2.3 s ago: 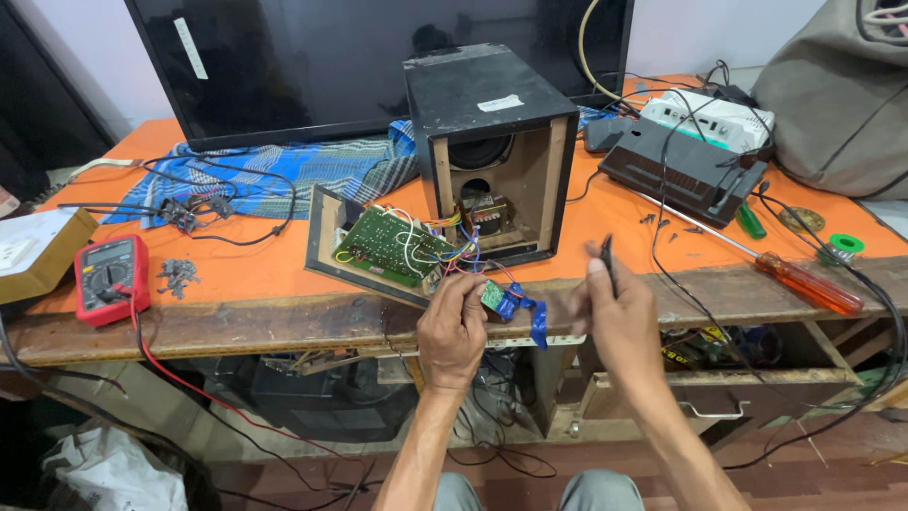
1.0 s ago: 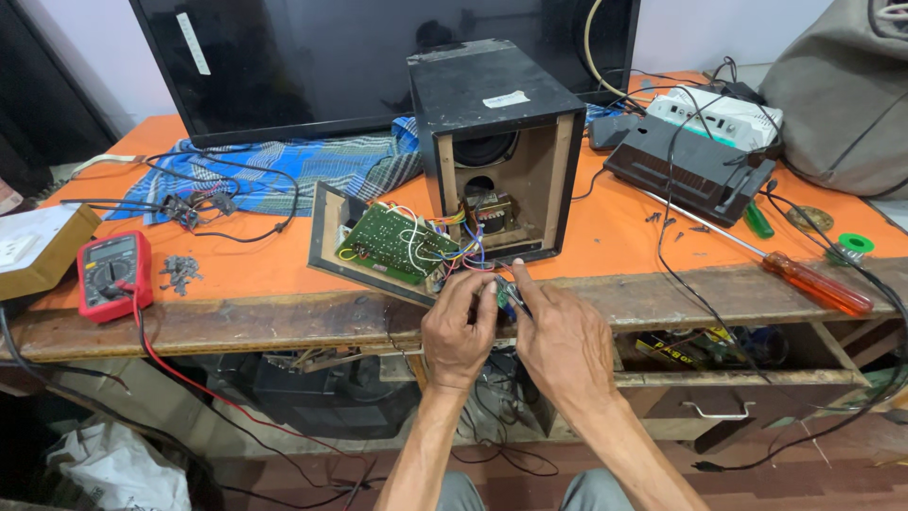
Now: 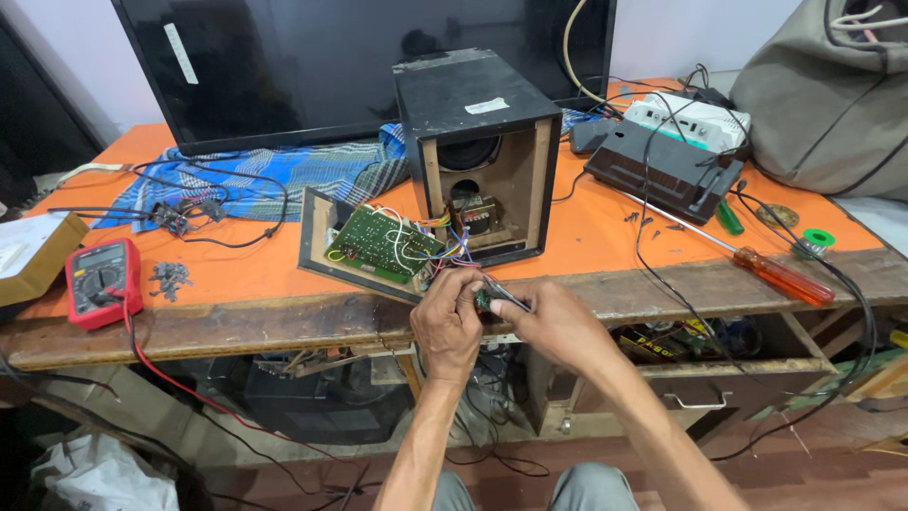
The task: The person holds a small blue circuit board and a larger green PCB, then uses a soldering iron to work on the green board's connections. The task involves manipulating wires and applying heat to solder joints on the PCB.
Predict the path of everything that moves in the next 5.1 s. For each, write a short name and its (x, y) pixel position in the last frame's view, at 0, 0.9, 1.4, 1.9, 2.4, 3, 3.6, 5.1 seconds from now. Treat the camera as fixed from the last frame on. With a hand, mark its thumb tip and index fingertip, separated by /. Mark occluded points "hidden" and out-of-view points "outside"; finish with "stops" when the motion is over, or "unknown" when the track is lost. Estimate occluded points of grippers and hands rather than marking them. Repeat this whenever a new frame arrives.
small circuit board with blue tape: (485, 299) (503, 301) (485, 286) (483, 290) (498, 296) stops
metal wire cutters: (506, 295) (580, 261) (587, 261) (587, 261) (587, 261) (582, 263) (579, 264) (514, 260)
left hand: (475, 276)/(475, 274) (473, 299)/(479, 274) (436, 287)/(431, 272) (456, 274)/(449, 253) (479, 258)/(481, 243) (493, 262)/(489, 251) (499, 267)/(499, 250) (497, 264)/(497, 248)
right hand: (495, 306)/(503, 308) (560, 264)/(582, 230) (483, 270)/(482, 249) (479, 260)/(480, 250) (493, 256)/(491, 250) (554, 243)/(547, 238) (590, 281)/(602, 260) (522, 274)/(529, 264)

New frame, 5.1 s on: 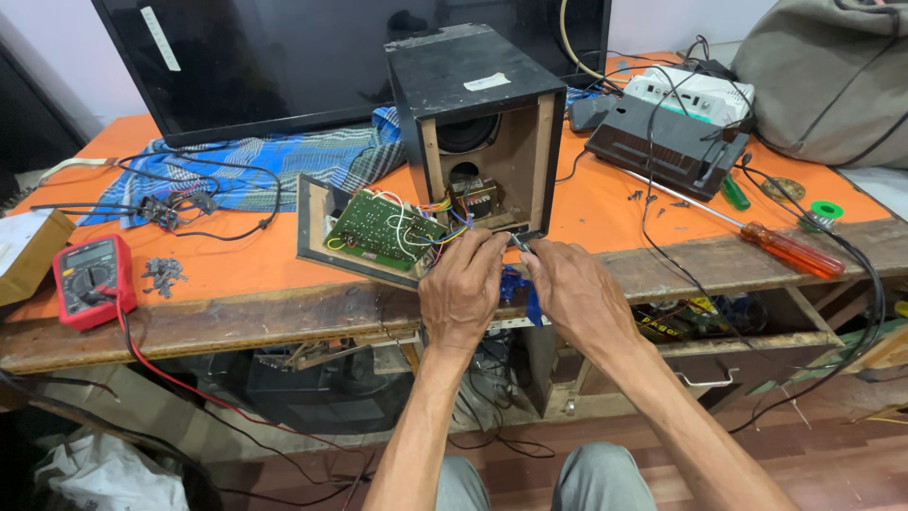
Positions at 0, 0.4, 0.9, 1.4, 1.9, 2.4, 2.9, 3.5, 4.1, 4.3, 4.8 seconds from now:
metal wire cutters: (521, 246) (519, 244) (518, 242) (518, 243) (620, 248) stops
right hand: (529, 260)/(534, 250) (528, 257)/(534, 254) (526, 249)/(529, 255) (528, 244)/(525, 255) (541, 250)/(545, 222) (525, 258)/(519, 238) (522, 251)/(520, 234) (518, 253)/(518, 240) (517, 244)/(519, 240) (560, 221)/(559, 232) (796, 186)/(781, 148)

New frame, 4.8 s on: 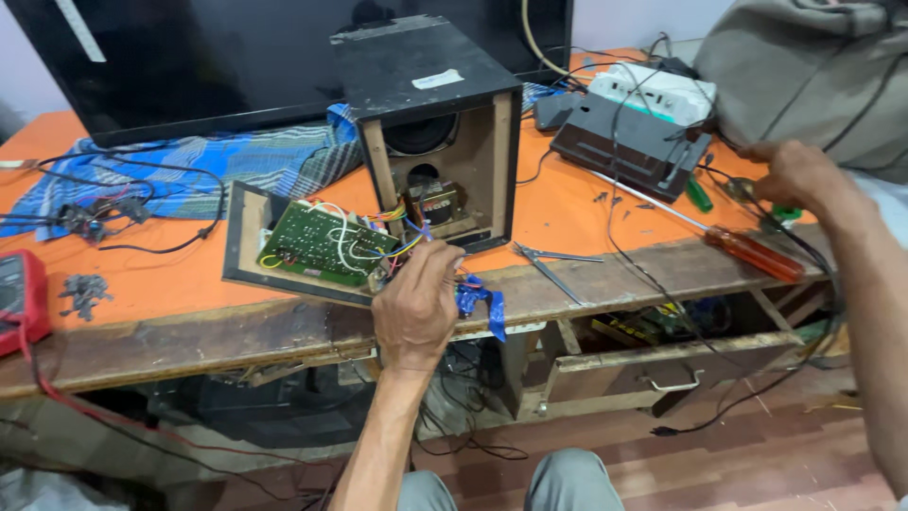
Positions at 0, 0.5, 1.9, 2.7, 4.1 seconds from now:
round flux tin: (742, 189) (770, 147) (473, 275) (481, 270) (736, 224)
right hand: (760, 187)/(745, 148) (725, 171)/(746, 117) (469, 304)/(503, 225) (481, 299)/(521, 222) outside/(905, 307)

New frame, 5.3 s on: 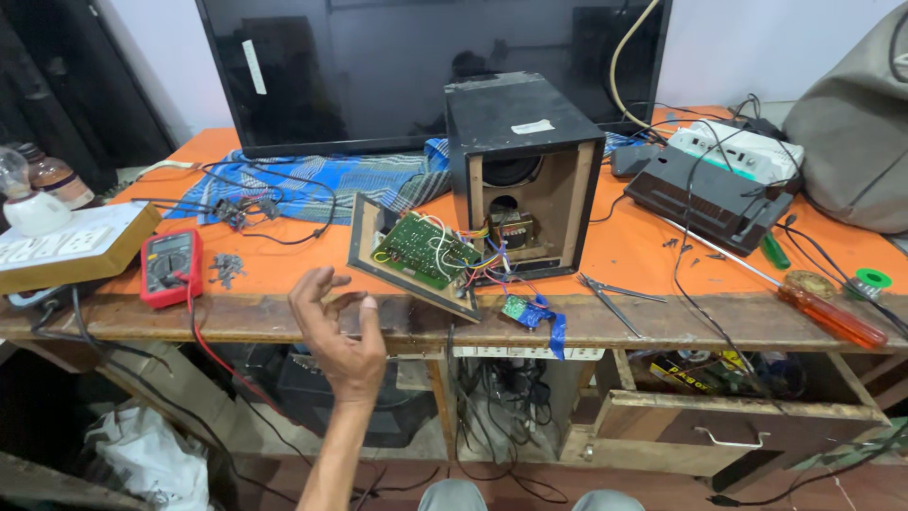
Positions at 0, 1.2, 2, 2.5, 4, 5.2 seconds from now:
yellow soldering iron: hidden (683, 163) (791, 203) outside outside (843, 212)
green PCB on wooden panel: (417, 253) (462, 235) (481, 222) stops
black speaker box: (524, 170) (540, 168) (563, 156) stops
green solder wire spool: (867, 284) (867, 284) (867, 284) (867, 284) (864, 274) (779, 276)
left hand: (370, 301)/(332, 266) (462, 278)/(425, 207) (488, 259)/(461, 221) (482, 253)/(455, 211) stops

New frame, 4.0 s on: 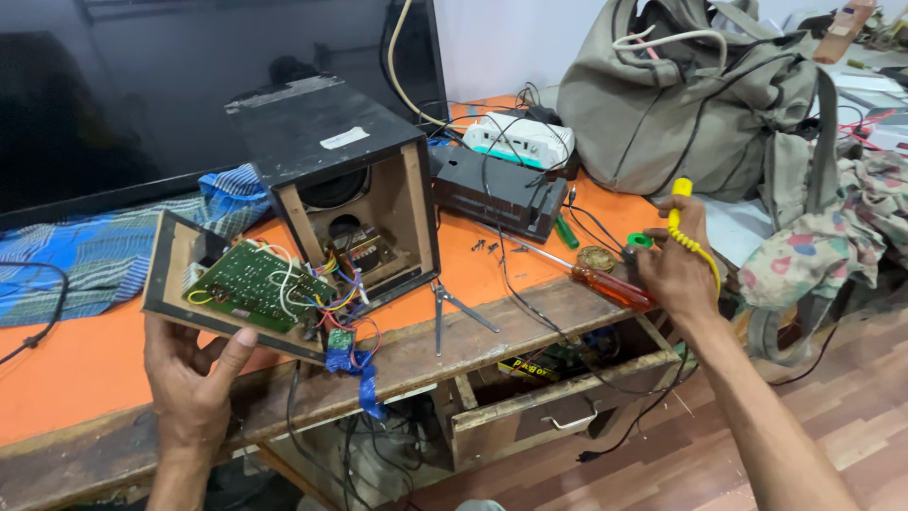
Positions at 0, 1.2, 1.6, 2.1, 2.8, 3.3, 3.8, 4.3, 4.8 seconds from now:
yellow soldering iron: (682, 190) (604, 206) (630, 217) (686, 336) (673, 328) (669, 326) stops
green solder wire spool: (638, 248) (578, 273) (544, 282) stops
right hand: (643, 247)/(664, 204) (589, 286)/(597, 244) (615, 268)/(631, 246) (737, 338)/(720, 333) (712, 324)/(699, 318) (708, 321)/(696, 320) stops

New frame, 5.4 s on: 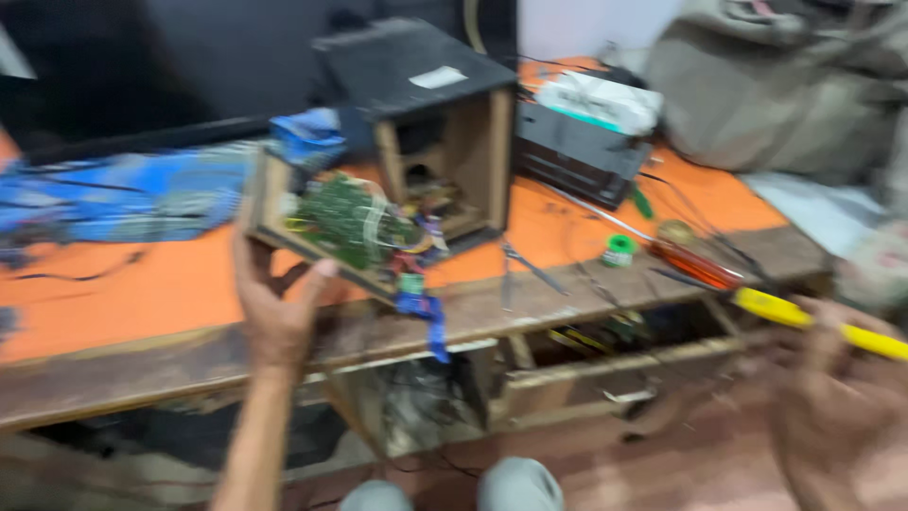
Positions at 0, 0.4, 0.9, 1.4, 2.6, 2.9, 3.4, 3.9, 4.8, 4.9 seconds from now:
yellow soldering iron: (766, 305) (693, 354) (655, 366) (664, 373) (590, 326) (534, 234) (511, 209) (498, 191) (488, 201) (489, 198)
green PCB on wooden panel: (336, 224) (327, 233) (327, 233) (327, 233) (336, 234) (359, 228) (361, 225) (352, 222) (338, 232) (337, 230)
left hand: (331, 262)/(259, 206) (367, 315)/(349, 307) (434, 282)/(413, 270) (411, 264)/(403, 257) (316, 266)/(250, 183) (360, 265)/(286, 184) (373, 266)/(282, 204) (374, 264)/(387, 255) (402, 264)/(400, 250) (404, 262)/(398, 250)
right hand: (823, 328)/(790, 316) (723, 361)/(675, 372) (698, 372)/(650, 384) (696, 374)/(649, 398) (602, 388)/(605, 358) (463, 295)/(506, 272) (447, 256)/(489, 237) (428, 239)/(474, 225) (426, 248)/(465, 239) (427, 249)/(464, 239)

